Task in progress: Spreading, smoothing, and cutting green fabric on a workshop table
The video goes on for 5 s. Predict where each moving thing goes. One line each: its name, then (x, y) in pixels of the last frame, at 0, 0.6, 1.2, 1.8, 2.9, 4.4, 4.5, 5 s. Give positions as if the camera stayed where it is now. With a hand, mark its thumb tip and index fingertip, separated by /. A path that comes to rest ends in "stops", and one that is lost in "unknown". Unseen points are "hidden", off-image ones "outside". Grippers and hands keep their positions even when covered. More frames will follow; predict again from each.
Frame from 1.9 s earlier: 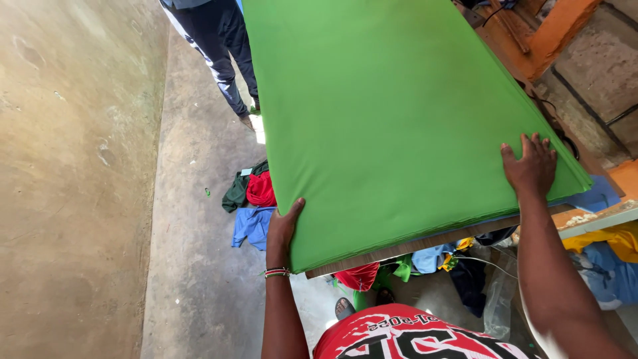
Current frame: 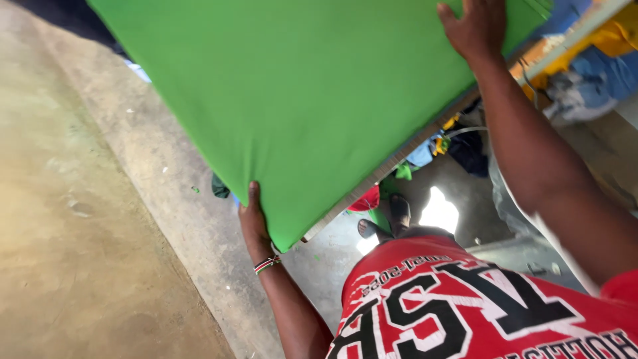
left hand: (252, 185)/(252, 181) (247, 192)/(249, 186) (246, 193)/(247, 187) (246, 193)/(249, 186) (246, 193)/(249, 184) (249, 193)/(251, 186) (249, 193)/(251, 185) (240, 200)/(242, 187)

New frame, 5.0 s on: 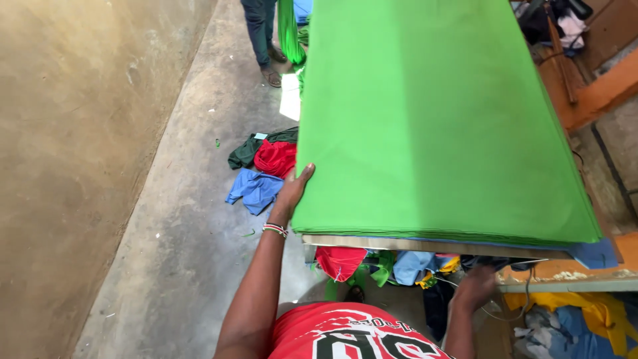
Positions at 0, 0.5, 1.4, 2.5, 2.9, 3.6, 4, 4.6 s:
green fabric sheet: hidden hidden hidden (166, 235) (142, 232) (185, 226) (210, 212) (209, 167)
left hand: (309, 168)/(310, 164) (241, 283)/(244, 292) (146, 264)/(166, 261) (83, 316)/(81, 308) (103, 307)/(106, 302) (142, 282)/(145, 285) (159, 254)/(161, 258) (212, 211)/(216, 209)
right hand: (476, 266)/(476, 271) (308, 319)/(312, 312) (268, 260)/(268, 249) (245, 285)/(258, 272) (160, 286)/(166, 282) (215, 349)/(216, 328) (268, 289)/(267, 295) (188, 246)/(193, 247)

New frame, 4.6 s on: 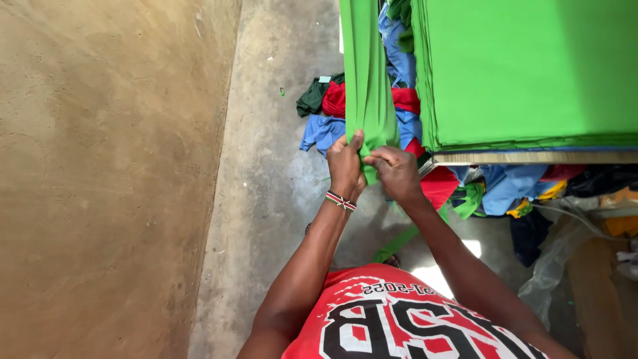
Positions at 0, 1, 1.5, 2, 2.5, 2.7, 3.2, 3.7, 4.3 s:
green fabric sheet: (367, 85) (348, 66) (339, 48) (349, 49) (331, 46) (330, 59) (331, 92) (341, 106) (339, 91)
left hand: (358, 133)/(359, 132) (303, 153)/(303, 160) (351, 150)/(352, 154) (353, 154)/(357, 162) (352, 160)/(355, 168) (350, 163)/(354, 170) (344, 163)/(350, 163) (345, 169)/(351, 168) (344, 172)/(352, 180)
right hand: (364, 158)/(368, 159) (413, 158)/(412, 156) (357, 162)/(356, 159) (363, 163)/(362, 160) (362, 166)/(358, 162) (358, 168)/(355, 163) (354, 171)/(352, 167) (355, 180)/(351, 176) (351, 190)/(353, 190)

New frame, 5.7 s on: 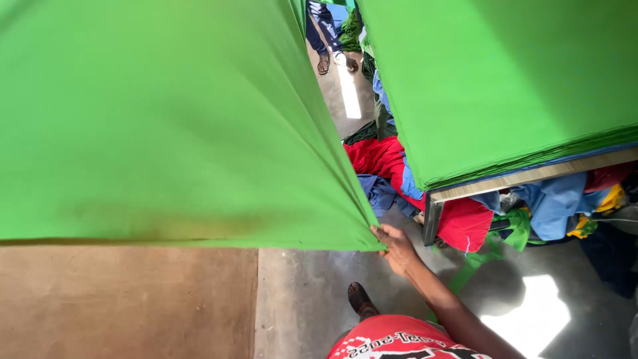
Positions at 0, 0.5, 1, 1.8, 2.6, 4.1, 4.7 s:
green fabric sheet: (174, 130) (303, 91) (418, 38) (501, 5) (519, 20) (512, 57) (512, 70)
right hand: (372, 228)/(371, 229) (500, 136)/(505, 140) outside outside outside outside outside

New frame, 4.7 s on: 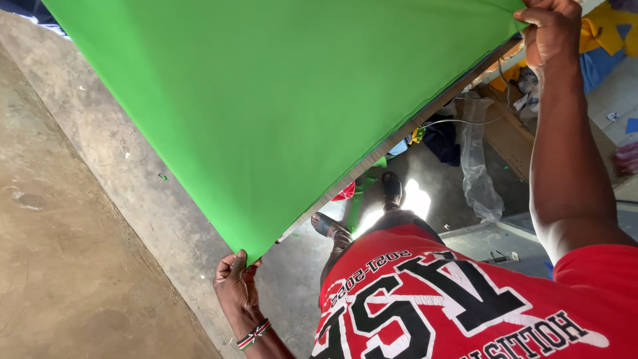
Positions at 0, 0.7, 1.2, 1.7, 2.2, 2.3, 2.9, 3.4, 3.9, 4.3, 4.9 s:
green fabric sheet: (274, 90) (277, 85) (312, 61) (291, 47) (287, 42) (286, 38) (254, 37) (259, 34) (258, 11) outside outside
left hand: (241, 255)/(239, 259) (238, 252)/(239, 254) (257, 169)/(216, 166) (277, 163)/(237, 154) (264, 162)/(226, 159) (262, 160)/(225, 158) (256, 158)/(218, 156) (260, 160)/(222, 156) (249, 152)/(223, 154) (251, 182)/(225, 192) (262, 174)/(238, 183)
right hand: (515, 14)/(535, 14) (515, 13)/(530, 12) (514, 13)/outside outside outside outside outside outside outside outside outside

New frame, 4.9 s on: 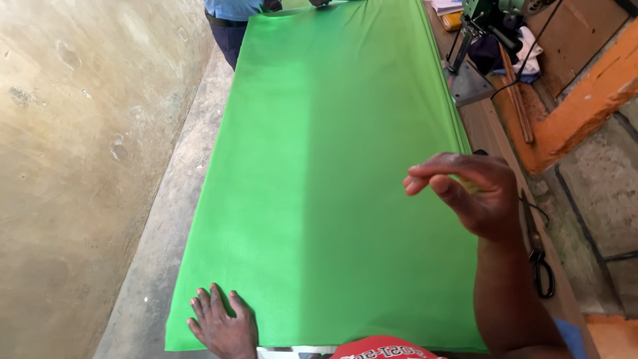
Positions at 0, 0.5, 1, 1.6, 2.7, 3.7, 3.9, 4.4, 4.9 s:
green fabric sheet: (334, 175) (330, 179) (331, 180) (328, 184) (343, 201) (355, 177) stops
left hand: (232, 294)/(212, 285) (229, 296)/(210, 285) (231, 296)/(213, 284) (234, 300)/(215, 289) (224, 317)/(198, 306) (232, 324)/(210, 308) (231, 324)/(209, 308) (234, 334)/(211, 315) outside
right hand: (436, 184)/(415, 172) (449, 163)/(447, 162) (474, 177)/(472, 175) (476, 175)/(475, 182) (516, 295)/(520, 284) outside outside outside outside

